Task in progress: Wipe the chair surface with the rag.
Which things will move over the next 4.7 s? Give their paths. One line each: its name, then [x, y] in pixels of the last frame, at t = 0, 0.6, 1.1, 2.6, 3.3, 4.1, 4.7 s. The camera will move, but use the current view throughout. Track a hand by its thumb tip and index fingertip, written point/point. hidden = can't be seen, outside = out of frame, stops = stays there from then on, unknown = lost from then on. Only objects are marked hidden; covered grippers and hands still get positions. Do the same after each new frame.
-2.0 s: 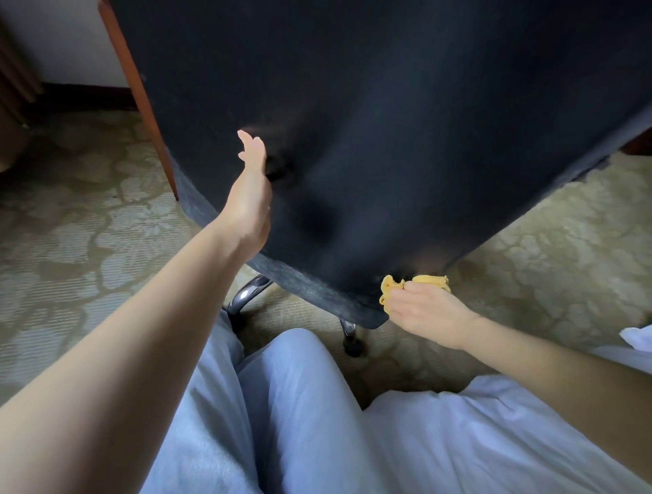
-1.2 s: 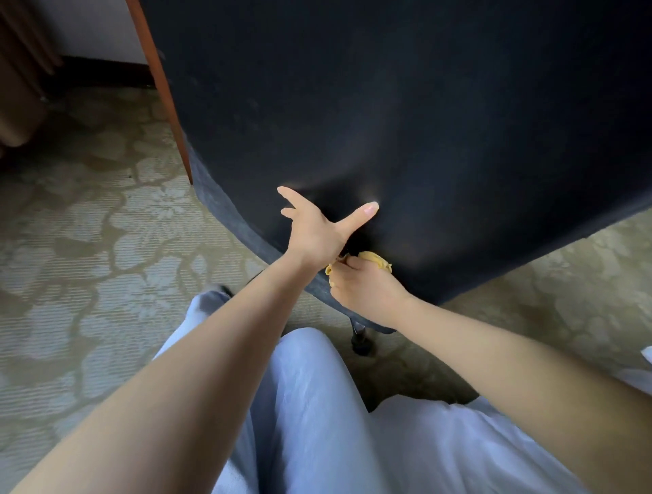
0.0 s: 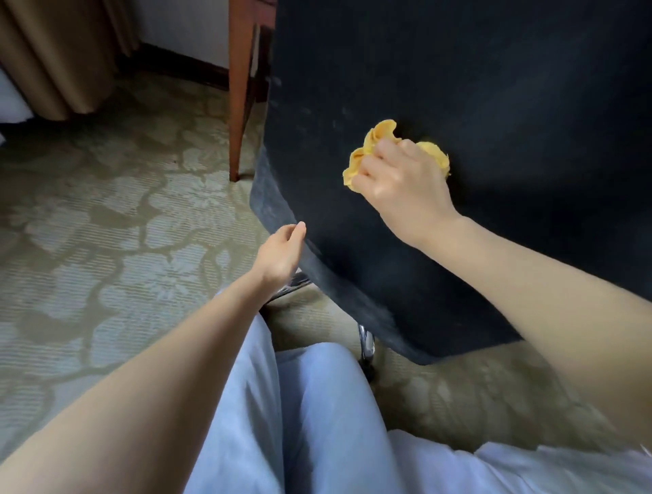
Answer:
yellow rag: [391, 151] [284, 161] [329, 236] [278, 189] [275, 131] [282, 244] [305, 206]
black office chair: [458, 173] [375, 153] [384, 123] [353, 148] [367, 159] [348, 190] [369, 172]
left hand: [301, 221]/[300, 225] [239, 182]/[252, 184] [248, 105]/[263, 121] [236, 151]/[258, 158] [217, 167]/[265, 181] [232, 184]/[254, 191] [234, 177]/[264, 192]
right hand: [391, 178]/[379, 184] [272, 187]/[269, 182] [332, 260]/[324, 255] [252, 207]/[244, 200] [265, 144]/[270, 162] [272, 261]/[265, 254] [305, 236]/[298, 231]

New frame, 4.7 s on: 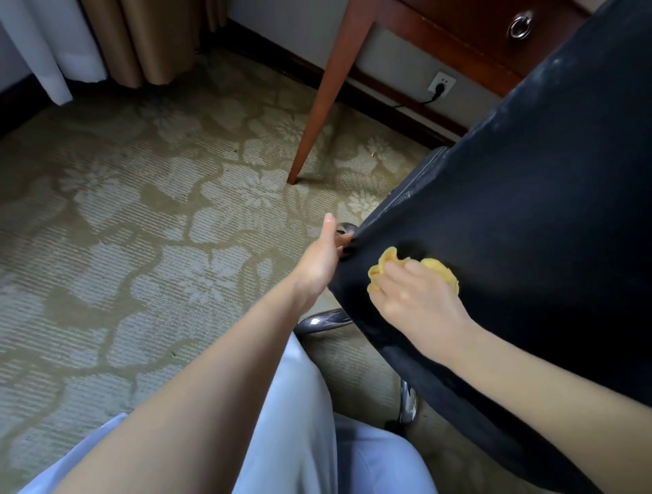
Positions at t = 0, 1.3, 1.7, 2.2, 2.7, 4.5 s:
yellow rag: [411, 270] [449, 367] [437, 295] [387, 301] [449, 368] [467, 302]
black office chair: [520, 255] [527, 248] [525, 261] [499, 244] [543, 253] [564, 280]
left hand: [331, 216]/[355, 235] [365, 210]/[386, 234] [370, 221]/[377, 240] [369, 202]/[380, 221] [402, 204]/[389, 231] [461, 234]/[435, 245]
right hand: [402, 308]/[394, 301] [437, 385]/[426, 378] [436, 334]/[425, 325] [380, 321]/[368, 310] [449, 399]/[441, 397] [454, 342]/[448, 342]

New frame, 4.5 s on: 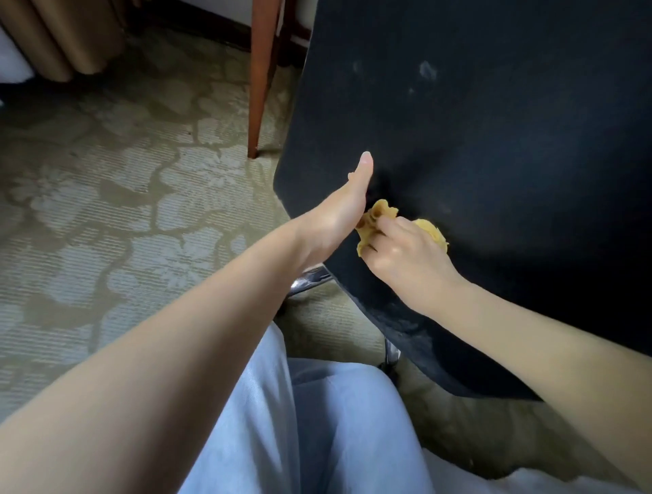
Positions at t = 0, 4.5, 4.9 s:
black office chair: [474, 183] [509, 206] [490, 216]
left hand: [370, 156]/[363, 177] [397, 179]/[380, 186] [395, 178]/[379, 178]

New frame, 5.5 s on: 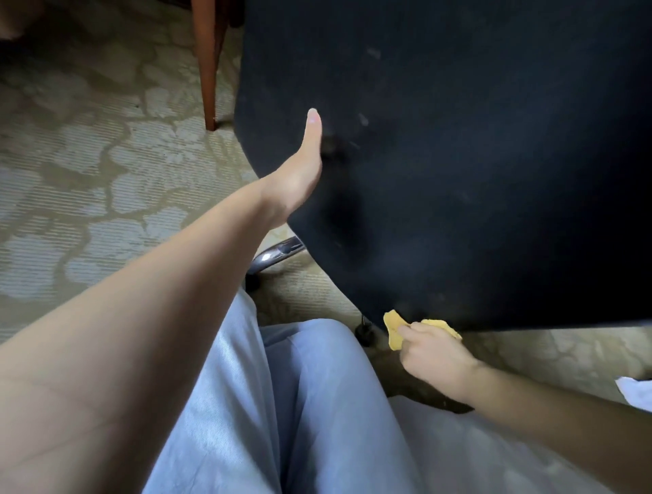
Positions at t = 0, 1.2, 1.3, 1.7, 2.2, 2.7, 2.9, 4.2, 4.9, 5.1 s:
yellow rag: [416, 329] [429, 208] [468, 225] hidden outside [421, 196] [504, 231] hidden hidden hidden
black office chair: [438, 158] [555, 38] [607, 29] [645, 69] outside outside outside hidden hidden hidden
left hand: [321, 116]/[320, 141] [285, 35]/[302, 63] [294, 6]/[309, 38] outside outside outside [497, 127]/[464, 122] unknown
right hand: [424, 350]/[417, 348] [485, 270]/[470, 273] [526, 255]/[518, 279] outside outside [450, 228]/[431, 225] [496, 282]/[481, 300] unknown

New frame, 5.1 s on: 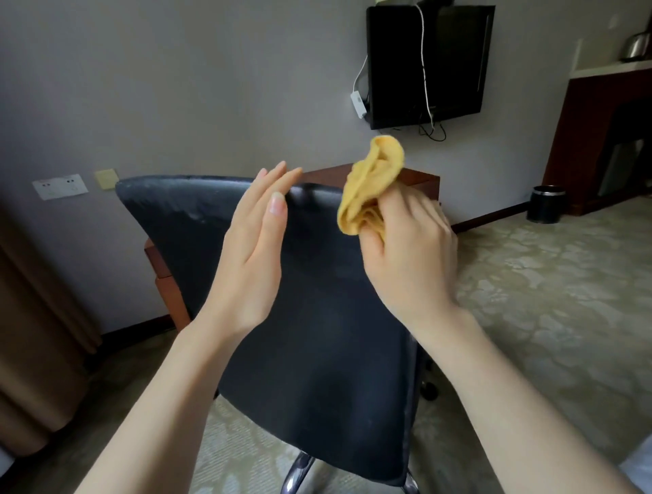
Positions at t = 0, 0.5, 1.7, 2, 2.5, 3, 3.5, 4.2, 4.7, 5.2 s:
yellow rag: [371, 185] [214, 159] [223, 158] [273, 170] [382, 153] [454, 132] [466, 132] [419, 112] [447, 125] [533, 85]
black office chair: [311, 326] [307, 326] [322, 379] [324, 384] [340, 381] [351, 384] [354, 375] [362, 378] stops
left hand: [276, 197]/[299, 166] [178, 166]/[198, 147] [172, 184]/[197, 188] [200, 202]/[216, 187] [301, 216]/[267, 189] [428, 195]/[381, 197] [459, 188]/[407, 191] [413, 106]/[420, 112] [434, 112]/[434, 110] [524, 90]/[484, 94]
right hand: [370, 205]/[367, 187] [218, 183]/[196, 157] [204, 176]/[233, 165] [252, 210]/[279, 178] [396, 185]/[389, 155] [490, 150]/[458, 135] [496, 139]/[466, 142] [430, 94]/[435, 91] [446, 113]/[439, 116] [521, 71]/[516, 74]

